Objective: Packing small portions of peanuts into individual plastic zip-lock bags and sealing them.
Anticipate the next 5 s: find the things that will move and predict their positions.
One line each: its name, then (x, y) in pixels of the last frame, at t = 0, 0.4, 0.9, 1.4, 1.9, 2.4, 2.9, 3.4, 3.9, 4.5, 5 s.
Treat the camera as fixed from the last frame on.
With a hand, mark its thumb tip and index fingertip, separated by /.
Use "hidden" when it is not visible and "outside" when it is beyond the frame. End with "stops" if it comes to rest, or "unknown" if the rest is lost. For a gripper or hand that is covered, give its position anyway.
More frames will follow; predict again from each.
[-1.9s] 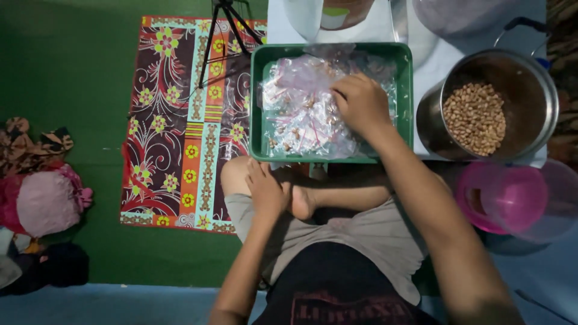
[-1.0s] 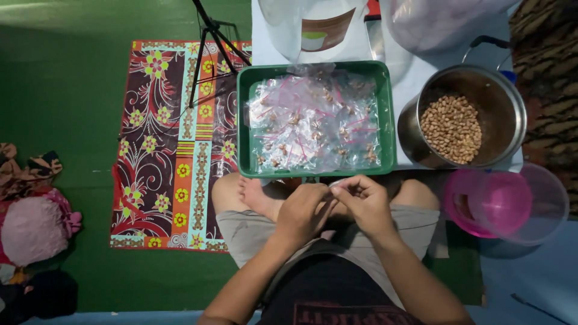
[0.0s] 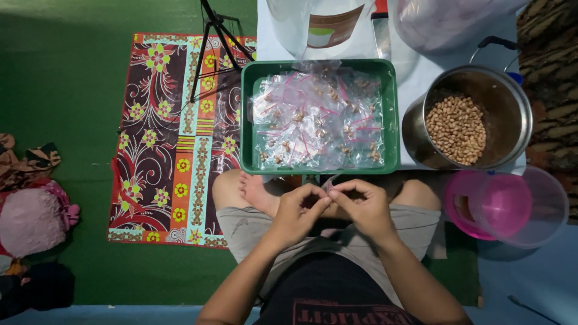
small clear zip-lock bag of peanuts: (328, 186) (322, 187) (326, 189) (332, 193) (372, 173) (476, 99) (510, 67) hidden hidden hidden hidden
small clear zip-lock bag of peanuts: hidden hidden hidden hidden hidden hidden hidden hidden (285, 125) (299, 163) (332, 204)
left hand: (329, 201)/(327, 201) (324, 195)/(321, 204) (323, 201)/(323, 193) (312, 202)/(313, 196) (312, 200)/(307, 190) (307, 200)/(304, 190) (301, 198)/(299, 190) (298, 197)/(295, 190) (294, 137)/(301, 124) (309, 169)/(303, 171) (330, 217)/(331, 192)
right hand: (329, 195)/(330, 190) (327, 198)/(329, 193) (331, 199)/(331, 197) (334, 202)/(339, 162) (411, 176)/(403, 165) (504, 106)/(510, 95) (547, 71)/(558, 62) (571, 24)/(556, 2) (360, 219)/(352, 191) (334, 219)/(349, 170) (344, 201)/(344, 196)

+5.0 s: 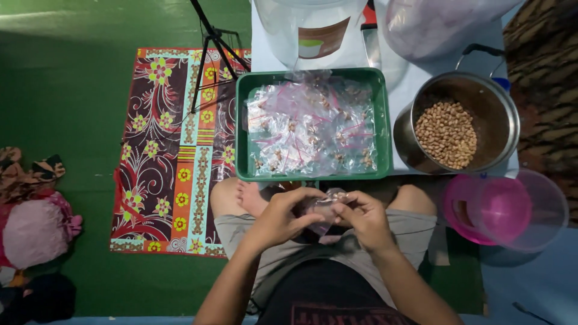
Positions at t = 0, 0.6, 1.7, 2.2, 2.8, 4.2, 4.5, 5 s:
small clear zip-lock bag of peanuts: (323, 208) (323, 207) (329, 198) (321, 197) (322, 199) (365, 192) (508, 123) (466, 127)
left hand: (320, 219)/(321, 195) (315, 218)/(317, 201) (317, 206)/(318, 193) (322, 217)/(321, 205) (322, 211)/(319, 209) (319, 209)/(318, 201) (310, 217)/(302, 208) (311, 208)/(297, 209)
right hand: (336, 205)/(336, 200) (324, 211)/(331, 190) (342, 201)/(345, 190) (320, 221)/(329, 211) (328, 210)/(330, 206) (399, 187)/(394, 181) (556, 148)/(554, 139) (497, 119)/(501, 110)

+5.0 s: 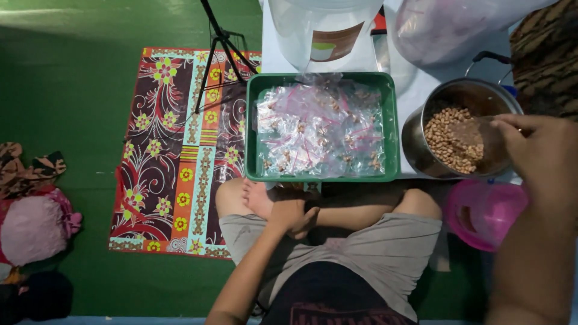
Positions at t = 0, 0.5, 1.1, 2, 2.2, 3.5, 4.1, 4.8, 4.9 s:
small clear zip-lock bag of peanuts: (474, 132) (562, 8) hidden hidden hidden hidden hidden hidden hidden
small clear zip-lock bag of peanuts: hidden hidden hidden (354, 142) (355, 140) (329, 203) (333, 206) (338, 194) (338, 193)
left hand: (316, 209)/(300, 210) (315, 206)/(299, 209) (318, 209)/(304, 211) (313, 209)/(299, 210) (310, 207)/(296, 207) (332, 220)/(329, 193) (325, 200)/(327, 211) (328, 201)/(331, 195) (330, 203)/(331, 196)
right hand: (505, 125)/(509, 117) outside (351, 139)/(348, 121) (350, 149)/(355, 138) (360, 148)/(357, 134) (335, 209)/(343, 208) (341, 209)/(346, 202) (348, 192)/(349, 184) (348, 193)/(349, 182)

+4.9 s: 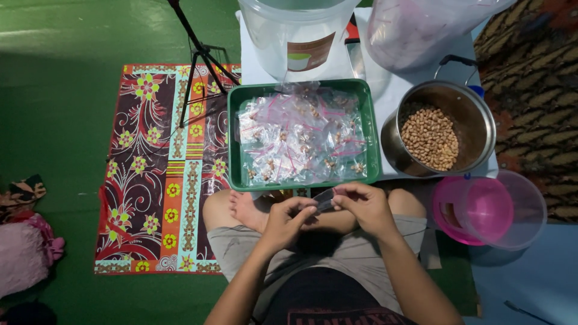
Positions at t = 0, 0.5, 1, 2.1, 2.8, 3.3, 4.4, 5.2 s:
small clear zip-lock bag of peanuts: (325, 200) (324, 204) (321, 212) (321, 215) (316, 214) (320, 215) (350, 204) (459, 111)
left hand: (317, 210)/(319, 204) (320, 218)/(316, 194) (317, 219)/(317, 215) (321, 218)/(320, 222) (313, 218)/(309, 220) (313, 217)/(313, 213) (317, 223)/(312, 211) (300, 210)/(294, 210)
right hand: (334, 200)/(335, 189) (329, 204)/(331, 182) (323, 215)/(322, 191) (327, 217)/(325, 211) (322, 221)/(324, 215) (325, 223)/(327, 218) (379, 198)/(373, 191) (483, 110)/(485, 101)

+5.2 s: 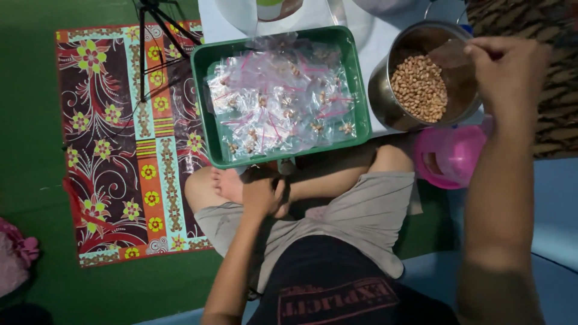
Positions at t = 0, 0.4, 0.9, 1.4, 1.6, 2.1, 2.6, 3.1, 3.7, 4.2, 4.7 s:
small clear zip-lock bag of peanuts: hidden hidden hidden (308, 126) (309, 125) (317, 131) (311, 181) (304, 173) (309, 174) (295, 182) (306, 191)
left hand: (282, 181)/(277, 181) (281, 181)/(276, 178) (280, 182)/(274, 179) (279, 183)/(272, 184) (279, 184)/(271, 186) (283, 185)/(275, 186) (302, 185)/(302, 176) (297, 185)/(296, 180) (306, 195)/(301, 188) (309, 203)/(304, 194) (302, 191)/(300, 195)
right hand: (476, 50)/(479, 40) outside outside (315, 123)/(309, 106) (317, 120)/(314, 112) (329, 119)/(326, 113) (323, 172)/(317, 168) (314, 173)/(316, 159) (303, 201)/(308, 191) (309, 197)/(308, 194) (312, 190)/(319, 194)

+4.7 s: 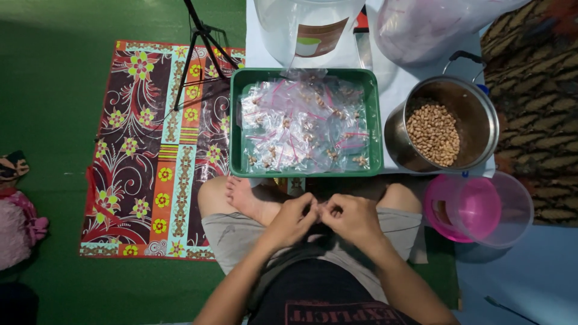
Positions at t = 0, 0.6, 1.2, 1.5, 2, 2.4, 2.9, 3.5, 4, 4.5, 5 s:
small clear zip-lock bag of peanuts: (320, 209) (323, 205) (323, 209) (326, 208) (462, 200) (471, 174) (477, 189) (453, 121) (472, 95) hidden hidden
left hand: (316, 208)/(313, 212) (315, 211)/(314, 207) (309, 210)/(306, 206) (310, 210)/(308, 203) (355, 236)/(360, 224) (366, 228)/(372, 218) (382, 241)/(389, 233) (288, 204)/(279, 193) (282, 205)/(276, 198) (280, 208)/(274, 201) (278, 209)/(274, 201)
right hand: (326, 208)/(331, 213) (327, 212)/(333, 214) (332, 201)/(327, 181) (343, 200)/(339, 194) (500, 185)/(493, 183) (504, 182)/(495, 172) (496, 176)/(489, 175) (476, 125)/(480, 119) (514, 97)/(513, 91) unknown

